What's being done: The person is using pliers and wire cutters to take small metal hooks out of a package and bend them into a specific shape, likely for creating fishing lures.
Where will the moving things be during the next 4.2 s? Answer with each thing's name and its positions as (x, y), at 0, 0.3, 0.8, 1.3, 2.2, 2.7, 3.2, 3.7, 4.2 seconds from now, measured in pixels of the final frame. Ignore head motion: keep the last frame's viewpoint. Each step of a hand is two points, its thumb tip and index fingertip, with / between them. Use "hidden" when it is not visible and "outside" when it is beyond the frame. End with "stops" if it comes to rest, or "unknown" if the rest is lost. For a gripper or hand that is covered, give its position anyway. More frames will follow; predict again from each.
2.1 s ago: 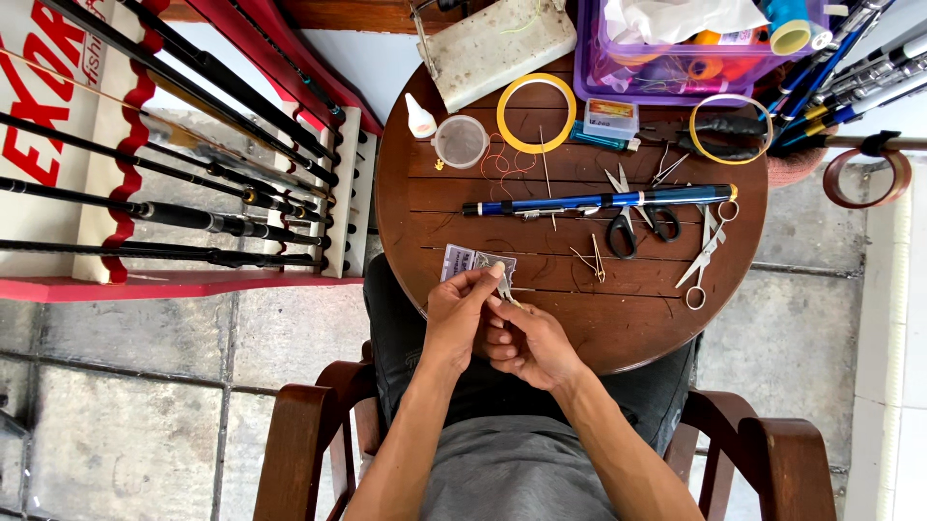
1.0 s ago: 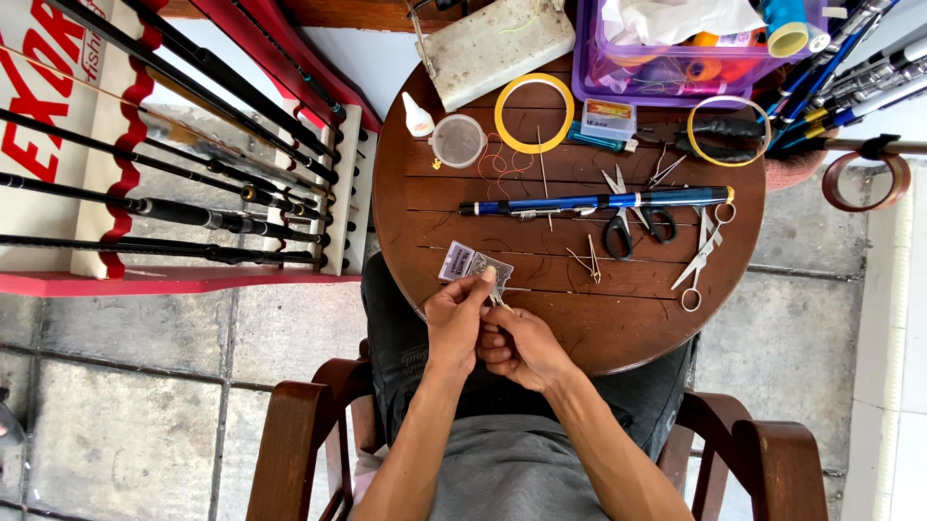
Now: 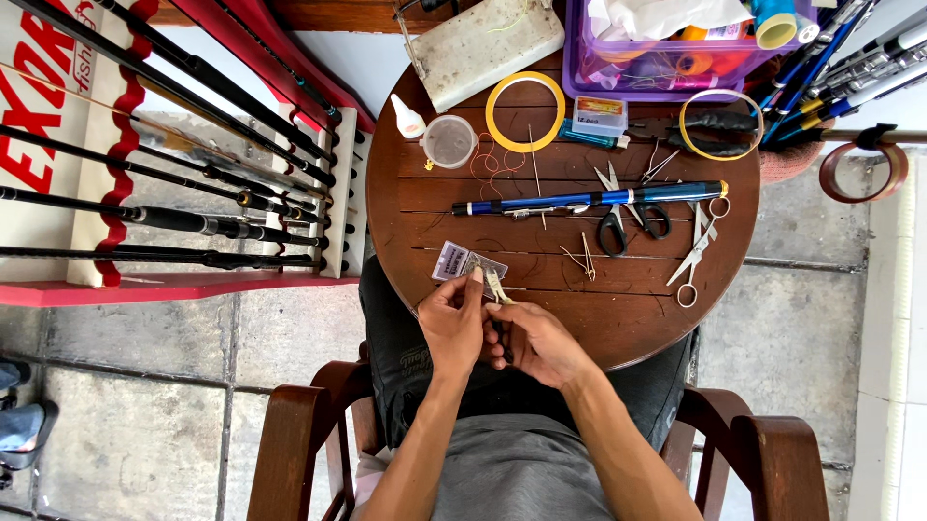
small pliers with yellow-black handles: (500, 295) (552, 272) (515, 271) (680, 281) (667, 292) (653, 290) stops
clear packet of hooks with purple label: (469, 268) (469, 268) (455, 248) stops
left hand: (479, 274)/(483, 280) (460, 288)/(461, 290) (436, 253)/(438, 260) (552, 316)/(550, 316) (552, 318)/(552, 299) (452, 265)/(447, 243) (456, 266)/(455, 249) (456, 264)/(451, 255) (452, 257)/(442, 251)
right hand: (488, 304)/(489, 320) (524, 283)/(518, 291) (488, 277)/(487, 278) (651, 273)/(638, 279) (640, 283)/(627, 294) (626, 285)/(616, 293) stops

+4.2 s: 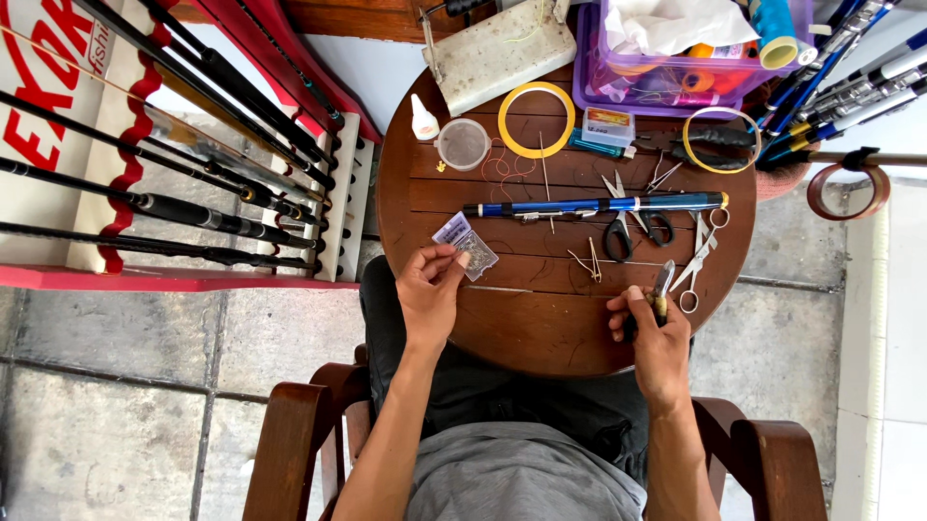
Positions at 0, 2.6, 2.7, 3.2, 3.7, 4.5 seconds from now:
small pliers with yellow-black handles: (660, 297) hidden hidden hidden (637, 341) (492, 243)
right hand: (635, 290)/(625, 297) (610, 398)/(600, 406) (611, 395)/(601, 401) (591, 351)/(583, 349) (567, 337)/(550, 324) (469, 255)/(462, 239)

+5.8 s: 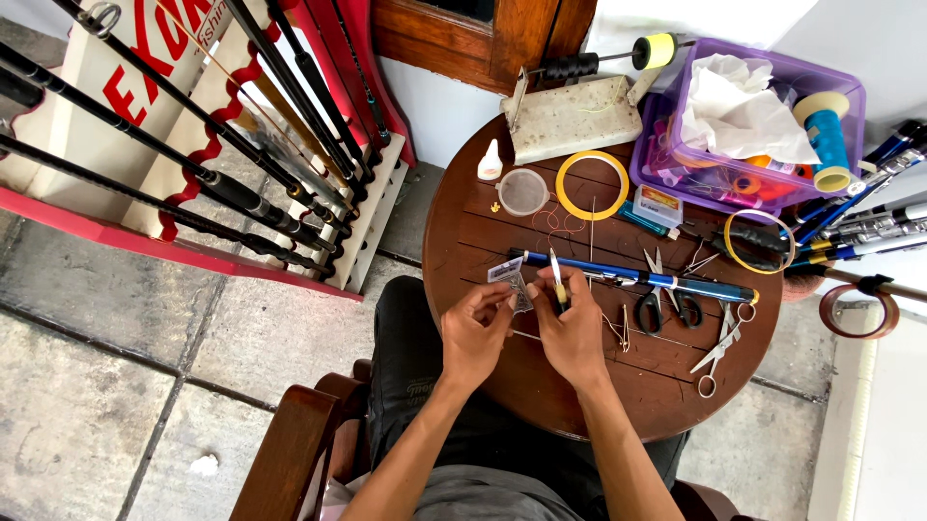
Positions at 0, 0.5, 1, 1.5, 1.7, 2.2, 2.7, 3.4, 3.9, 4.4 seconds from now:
small pliers with yellow-black handles: (559, 285) (575, 316) (560, 309) (579, 307) (582, 314) (608, 337) (593, 392) (602, 399) stops
small metal hook: hidden hidden hidden (536, 304) (543, 312) (560, 346) (585, 354) (590, 362) stops
left hand: (511, 301)/(510, 286) (529, 311)/(525, 290) (513, 303)/(509, 284) (532, 316)/(522, 291) (537, 321)/(533, 299) (555, 335)/(541, 310) (580, 357)/(565, 338) (586, 368)/(571, 343) stops
right hand: (532, 289)/(540, 277) (552, 301)/(561, 297) (534, 299)/(542, 286) (547, 308)/(564, 285) (551, 317)/(566, 292) (578, 336)/(574, 319) (581, 389)/(563, 382) (588, 393)/(573, 375) (587, 394)/(572, 377) (586, 395)/(571, 384)

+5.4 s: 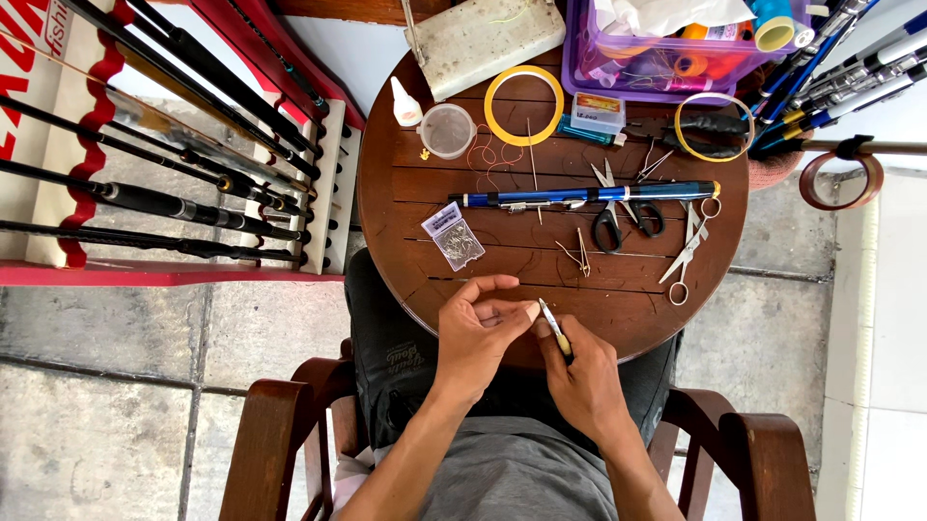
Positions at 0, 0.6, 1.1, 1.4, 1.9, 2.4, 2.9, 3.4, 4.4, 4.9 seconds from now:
small pliers with yellow-black handles: (558, 333) (557, 333) (558, 334) (560, 335) (565, 337) (515, 321) (466, 275) (466, 272) (474, 269) (505, 295)
left hand: (537, 308)/(519, 285) (537, 307)/(519, 284) (537, 309)/(518, 285) (535, 306)/(521, 283) (541, 310)/(534, 288) (503, 291)/(504, 285) (459, 246)/(458, 247) (458, 243)/(458, 243) (462, 237)/(458, 233) (492, 257)/(494, 254)
right hand: (542, 328)/(555, 352) (542, 331)/(533, 331) (546, 331)/(541, 343) (547, 330)/(542, 340) (541, 328)/(551, 354) (483, 316)/(502, 342) (435, 288)/(459, 296) (435, 285)/(456, 291) (444, 277)/(456, 289) (479, 303)/(486, 319)

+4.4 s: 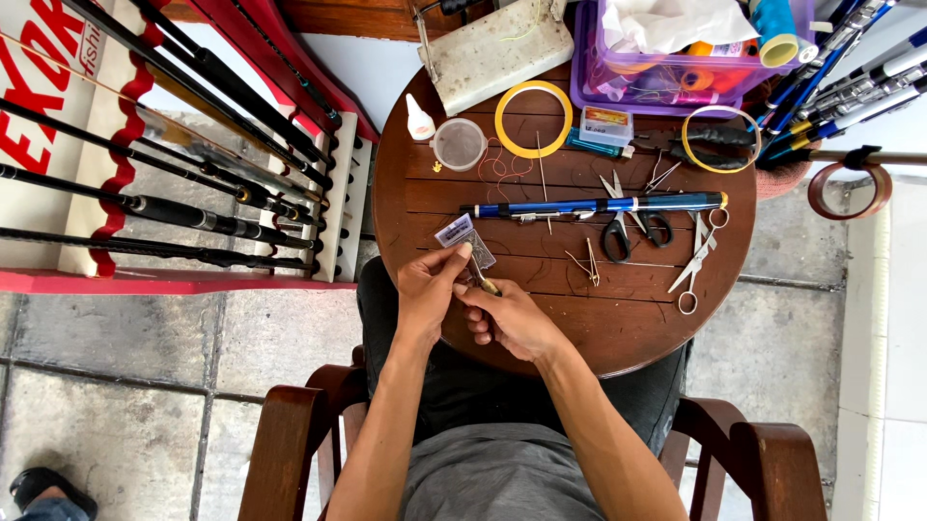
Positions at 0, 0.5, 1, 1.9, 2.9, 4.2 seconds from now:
small pliers with yellow-black handles: (484, 281) (514, 306) (654, 325) (639, 324) (631, 325) (499, 247)
left hand: (472, 249)/(468, 245) (502, 269)/(503, 266) (557, 318)/(564, 314) (474, 281)/(472, 262) (460, 260)/(464, 241) (459, 259)/(447, 251)
right hand: (454, 288)/(466, 300) (488, 313)/(495, 330) (626, 325)/(618, 343) (615, 322)/(608, 341) (607, 323)/(601, 340) (469, 263)/(468, 248)

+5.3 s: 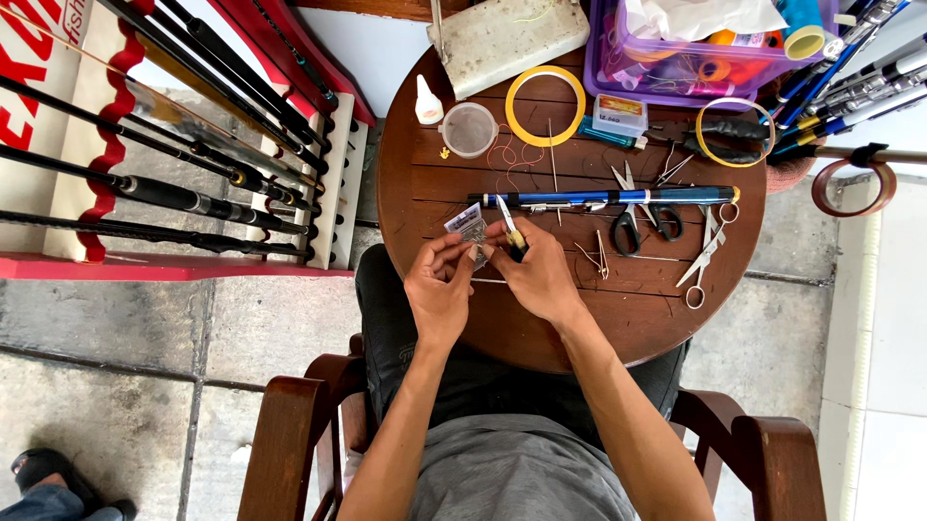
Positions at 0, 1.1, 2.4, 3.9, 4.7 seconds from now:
small pliers with yellow-black handles: (513, 232) (512, 228) (512, 226) (568, 303) (572, 336)
small metal hook: hidden hidden hidden (534, 283) (559, 303)
left hand: (475, 253)/(462, 238) (472, 254)/(463, 238) (468, 255)/(464, 237) (529, 286)/(512, 264) (556, 308)/(542, 283)
right hand: (482, 250)/(480, 235) (483, 243)/(480, 231) (480, 246)/(482, 232) (547, 301)/(534, 303) (556, 337)/(548, 339)

